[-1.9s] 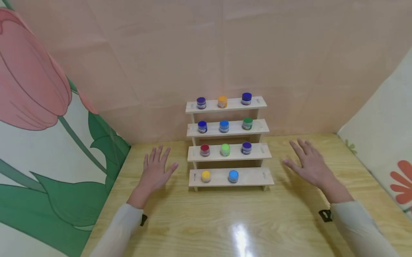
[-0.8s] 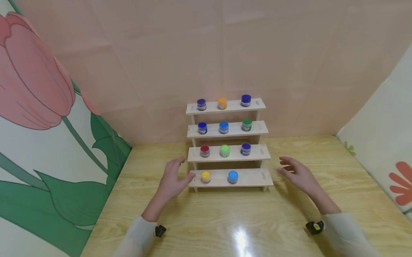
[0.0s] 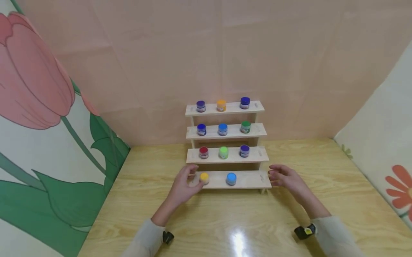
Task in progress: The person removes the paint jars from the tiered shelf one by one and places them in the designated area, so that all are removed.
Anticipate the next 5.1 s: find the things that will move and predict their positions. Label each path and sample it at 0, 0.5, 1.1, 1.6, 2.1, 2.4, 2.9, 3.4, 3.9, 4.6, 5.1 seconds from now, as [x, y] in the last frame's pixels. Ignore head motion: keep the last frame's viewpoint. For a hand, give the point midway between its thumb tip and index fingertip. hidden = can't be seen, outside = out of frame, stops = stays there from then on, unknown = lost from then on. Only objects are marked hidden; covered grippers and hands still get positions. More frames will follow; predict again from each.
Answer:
yellow paint jar: [204, 178] [204, 178] [204, 178] [204, 178] [203, 177] [201, 176] [193, 176] [184, 173] [178, 171] [175, 163] [173, 160]
left hand: [209, 176] [211, 178] [214, 179] [214, 178] [213, 177] [211, 176] [203, 176] [194, 173] [188, 170] [184, 162] [183, 159]

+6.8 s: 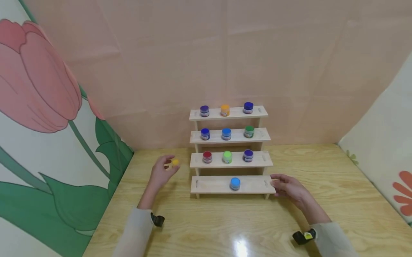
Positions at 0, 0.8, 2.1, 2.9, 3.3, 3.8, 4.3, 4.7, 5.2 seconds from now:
light blue paint jar: [235, 183] [235, 183] [235, 183] [235, 184] [235, 183] [235, 183] [231, 181] [225, 181] [211, 183]
left hand: [184, 161] [210, 169] [238, 183] [242, 183] [245, 183] [245, 184] [243, 181] [235, 181] [222, 184]

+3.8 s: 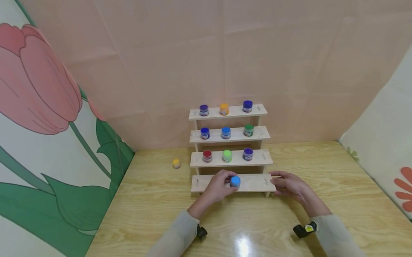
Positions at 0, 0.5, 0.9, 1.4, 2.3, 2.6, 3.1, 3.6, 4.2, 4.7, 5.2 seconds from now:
light blue paint jar: [236, 182] [232, 179] [225, 180] [212, 182] [184, 177] [178, 175] [171, 168] [167, 165] stops
left hand: [245, 182] [243, 180] [235, 180] [222, 183] [194, 176] [188, 173] [181, 167] [177, 164] stops

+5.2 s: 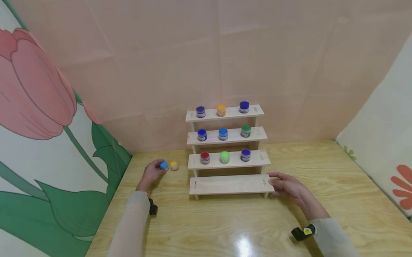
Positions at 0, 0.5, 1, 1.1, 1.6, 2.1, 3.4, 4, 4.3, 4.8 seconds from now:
red paint jar: [205, 158] [205, 158] [205, 158] [205, 158] [205, 158] [205, 158] [205, 158] [204, 157] [202, 155] [195, 157]
left hand: [172, 165] [170, 163] [177, 159] [179, 158] [189, 158] [200, 159] [214, 156] [214, 156] [212, 156] [205, 157]

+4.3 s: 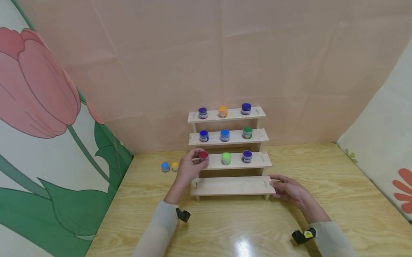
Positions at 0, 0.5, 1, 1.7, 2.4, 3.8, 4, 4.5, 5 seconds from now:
red paint jar: [203, 156] [196, 157] [188, 158] [177, 163] [165, 165] [154, 167] stops
left hand: [214, 157] [206, 158] [199, 159] [187, 163] [174, 165] [162, 165] stops

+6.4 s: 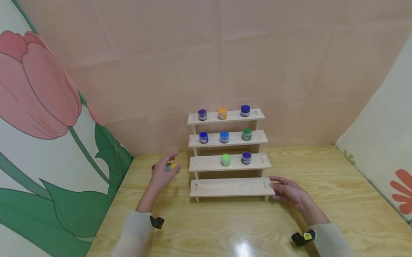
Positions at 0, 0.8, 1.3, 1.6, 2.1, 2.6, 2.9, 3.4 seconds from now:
left hand: [187, 159] [199, 160] [210, 159] [215, 159] [223, 158] [229, 159] [232, 159] [234, 158]

